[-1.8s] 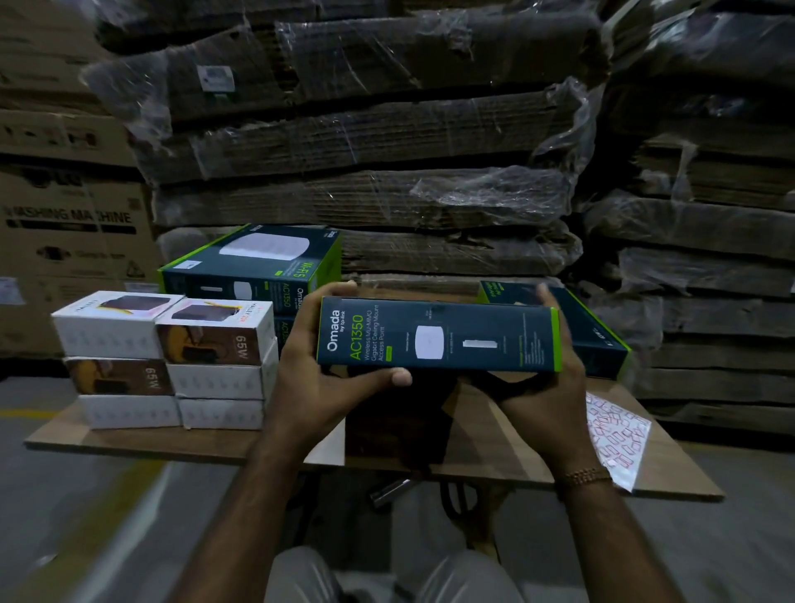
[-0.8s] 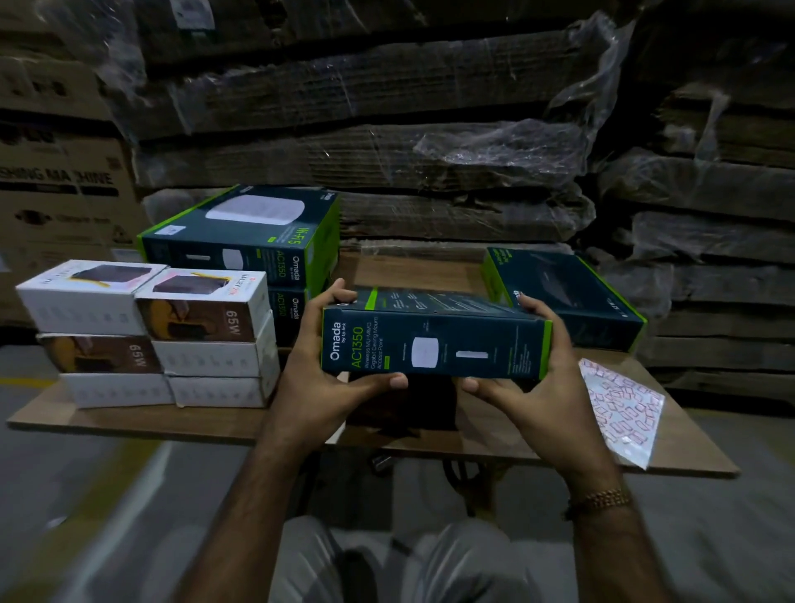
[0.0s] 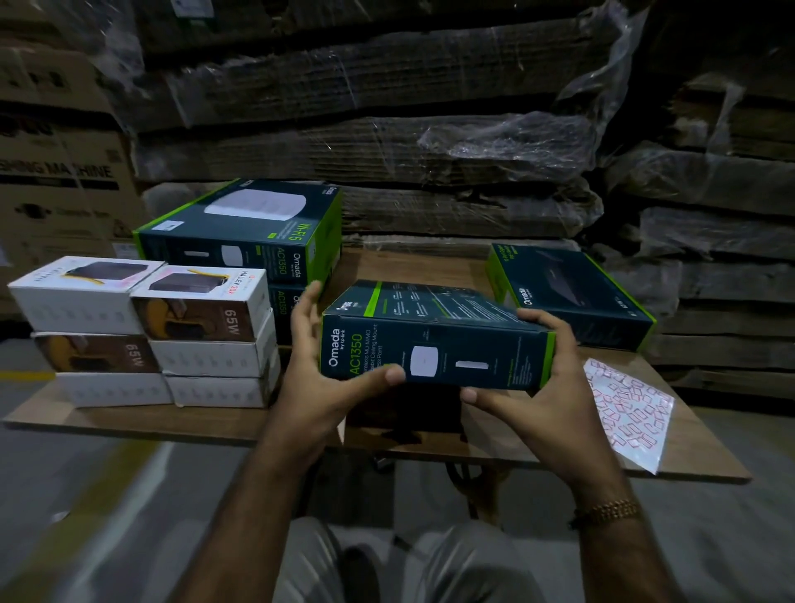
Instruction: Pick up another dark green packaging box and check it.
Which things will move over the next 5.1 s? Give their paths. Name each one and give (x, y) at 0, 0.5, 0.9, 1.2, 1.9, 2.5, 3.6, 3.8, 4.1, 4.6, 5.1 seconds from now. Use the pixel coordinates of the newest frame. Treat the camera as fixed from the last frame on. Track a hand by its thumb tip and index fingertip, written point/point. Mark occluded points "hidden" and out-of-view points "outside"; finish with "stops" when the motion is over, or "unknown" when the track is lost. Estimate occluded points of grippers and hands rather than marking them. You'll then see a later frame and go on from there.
dark green Omada AC1350 box: (435, 334) (429, 317) (458, 324) (469, 309) (462, 270) (475, 268) (411, 327) (411, 331) (415, 337) stops
left hand: (408, 376)/(330, 285) (425, 289)/(332, 259) (466, 227)/(471, 252) (441, 421)/(413, 306) (406, 309)/(353, 231) (432, 302)/(371, 216) (380, 325)/(346, 320) (376, 366)/(341, 345) (371, 353)/(347, 317) (579, 412)/(592, 399) (571, 425)/(593, 402)
right hand: (464, 400)/(516, 315) (429, 412)/(468, 322) (420, 344)/(565, 258) (460, 325)/(549, 277) (548, 259)/(572, 282) (521, 268)/(574, 261) (425, 394)/(445, 320) (433, 402)/(444, 359) (446, 399)/(454, 361) (615, 435)/(605, 414) (641, 465)/(627, 447)

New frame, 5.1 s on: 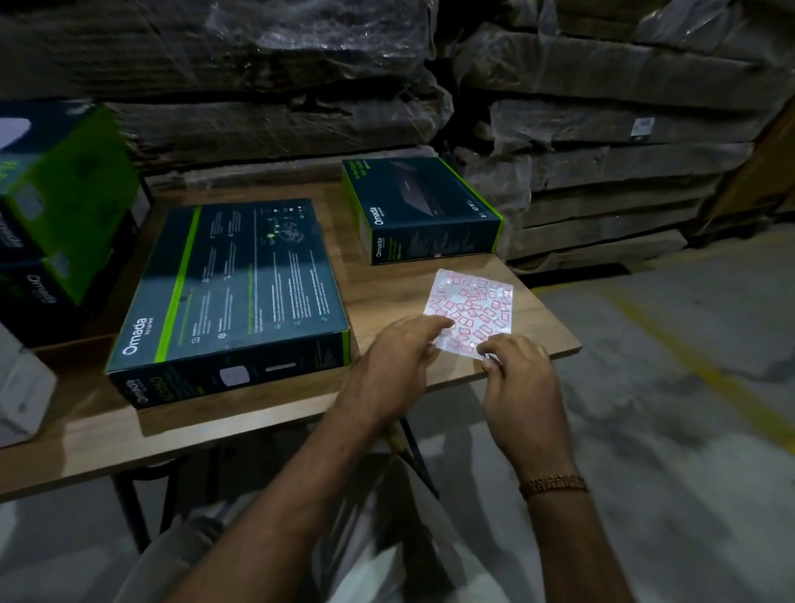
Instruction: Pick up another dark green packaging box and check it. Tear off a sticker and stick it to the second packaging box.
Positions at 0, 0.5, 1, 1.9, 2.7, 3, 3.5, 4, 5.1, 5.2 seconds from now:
small red and white sticker: hidden hidden hidden hidden (458, 334) (447, 319) (327, 334) (306, 301) (254, 297) (254, 298)
left hand: (431, 344)/(448, 315) (430, 349)/(445, 334) (422, 348)/(444, 325) (425, 349)/(444, 330) (423, 339)/(439, 320) (407, 341)/(422, 319) (141, 342)/(102, 337) (210, 378)/(139, 307) (223, 366)/(158, 290) (223, 365)/(159, 291)
right hand: (494, 364)/(481, 351) (484, 360)/(472, 343) (472, 348)/(454, 334) (466, 341)/(463, 343) (462, 328)/(456, 332) (456, 315)/(448, 316) (330, 332)/(325, 335) (310, 295)/(304, 302) (261, 289)/(265, 294) (263, 289)/(266, 294)

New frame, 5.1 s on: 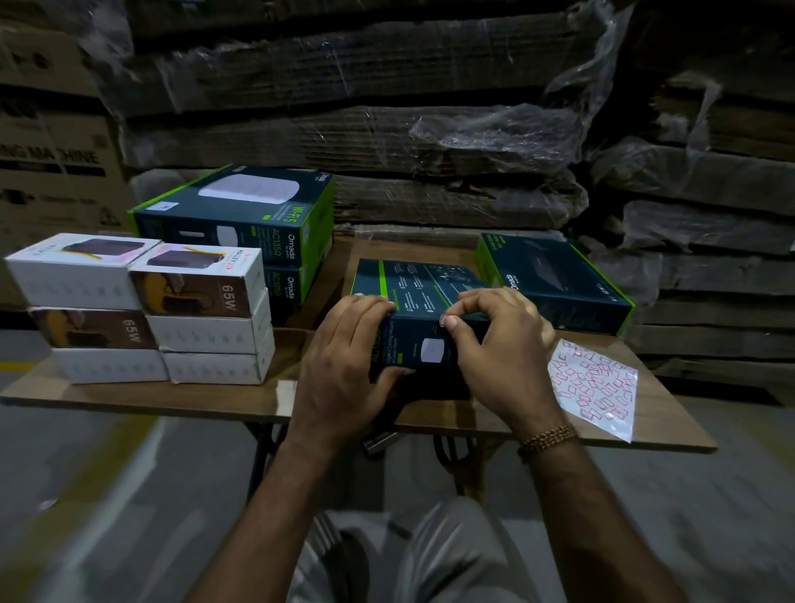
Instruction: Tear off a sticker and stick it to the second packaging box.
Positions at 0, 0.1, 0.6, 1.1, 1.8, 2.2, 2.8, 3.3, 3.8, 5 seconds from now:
small red and white sticker: (443, 320) (443, 320) (441, 322) (444, 316) (436, 322) (426, 335) (423, 339) stops
left hand: (400, 366)/(380, 301) (400, 365)/(380, 302) (398, 365)/(379, 303) (400, 364)/(380, 301) (395, 365)/(374, 305) (388, 368)/(368, 315) (391, 373)/(370, 326) stops
right hand: (449, 315)/(453, 318) (450, 315)/(453, 319) (448, 320)/(454, 321) (447, 317)/(461, 304) (445, 329)/(443, 322) (433, 338)/(432, 332) (429, 339)/(429, 335) (427, 340)/(429, 334) (427, 343)/(438, 330) (429, 344)/(434, 338)

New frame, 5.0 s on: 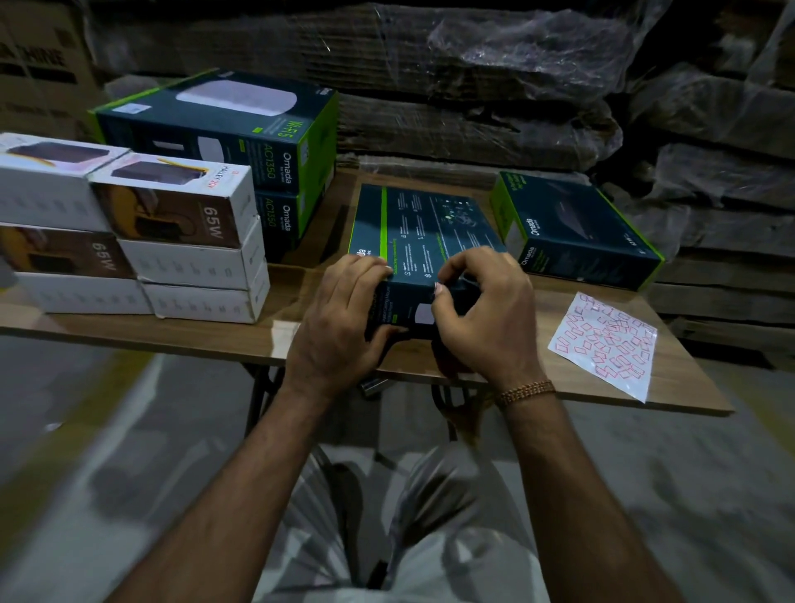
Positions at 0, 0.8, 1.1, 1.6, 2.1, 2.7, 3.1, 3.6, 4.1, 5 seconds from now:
dark green Omada AC1350 box: (420, 251) (421, 251) (421, 251) (422, 251) (422, 252) (423, 253) (422, 253) (423, 253) (424, 254) (436, 269)
small red and white sticker: (437, 286) (438, 288) (440, 288) (440, 290) (441, 290) (441, 292) (437, 287) (440, 286) (439, 290) (430, 320)
left hand: (392, 321)/(374, 264) (396, 322)/(375, 266) (397, 322)/(375, 266) (396, 323)/(375, 265) (397, 323)/(376, 266) (393, 324)/(375, 268) (395, 324)/(374, 266) (398, 322)/(374, 267) (396, 322)/(376, 267) (377, 237)/(334, 252)
right hand: (442, 288)/(448, 282) (439, 286)/(447, 274) (452, 294)/(449, 281) (463, 302)/(443, 281) (476, 302)/(454, 282) (458, 299)/(442, 283) (441, 287)/(442, 283) (438, 289)/(441, 274) (439, 310)/(468, 255) (481, 295)/(487, 307)

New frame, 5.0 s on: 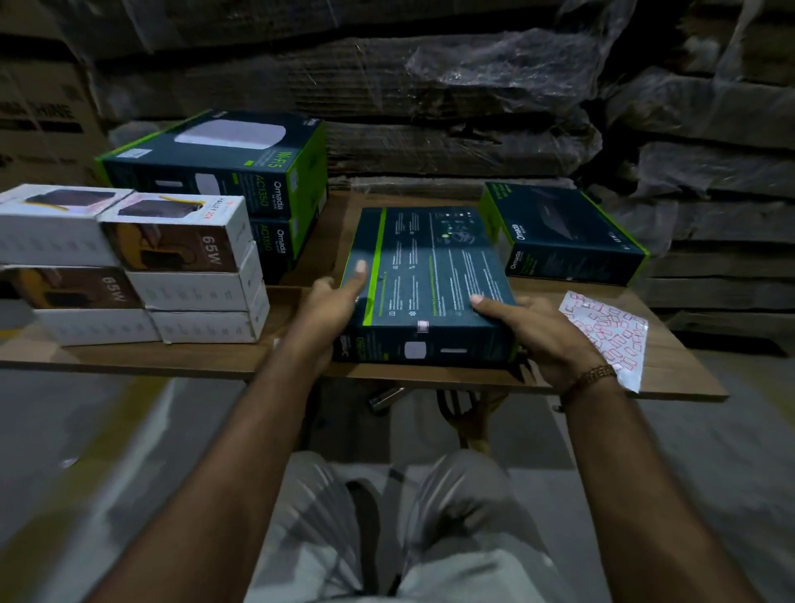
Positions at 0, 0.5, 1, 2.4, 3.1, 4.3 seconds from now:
dark green Omada AC1350 box: (425, 279) (442, 199) (467, 184) (473, 282) (473, 258) (465, 243)
left hand: (365, 252)/(329, 270) (395, 218)/(354, 173) (431, 175)/(360, 98) (422, 314)/(313, 196) (444, 306)/(329, 211) (442, 268)/(403, 189)
right hand: (468, 300)/(477, 312) (482, 235)/(531, 198) (506, 191)/(582, 144) (561, 318)/(627, 225) (569, 252)/(612, 225) (608, 366)/(587, 350)

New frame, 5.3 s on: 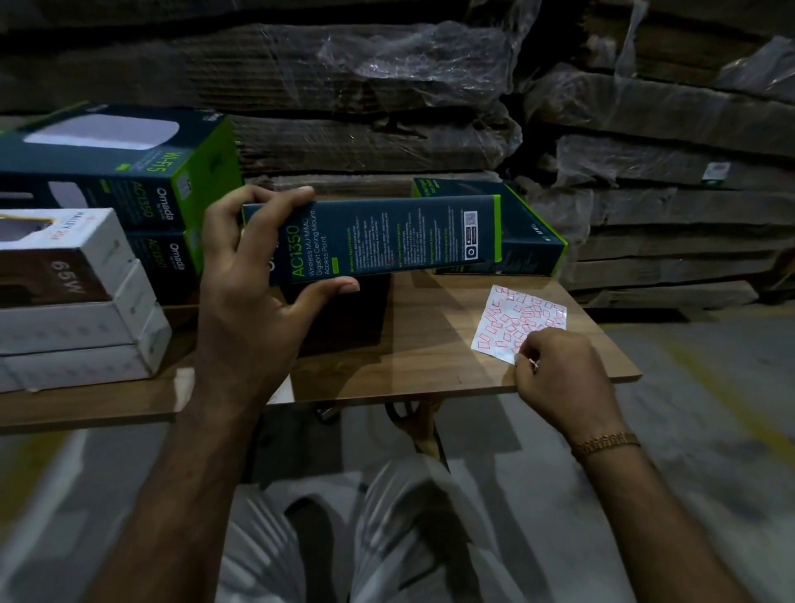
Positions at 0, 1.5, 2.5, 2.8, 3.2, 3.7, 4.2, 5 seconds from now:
dark green Omada AC1350 box: (370, 249) (371, 250) (371, 241) (363, 217) (350, 193) stops
white sheet of red stickers: (519, 324) (552, 324) (516, 301) stops
small red and white sticker: hidden hidden (518, 297) (437, 237) (371, 203) stops
left hand: (346, 274)/(294, 193) (347, 273)/(291, 193) (347, 271)/(297, 186) (335, 241)/(285, 156) (317, 208)/(268, 118) (320, 209)/(268, 117) (318, 206)/(266, 113) (321, 201)/(269, 111)
right hand: (523, 355)/(523, 358) (557, 345)/(556, 352) (527, 285)/(522, 292) (455, 238)/(454, 238) (385, 207)/(390, 198) (390, 198)/(388, 190) (389, 197)/(385, 187) (391, 204)/(388, 193)

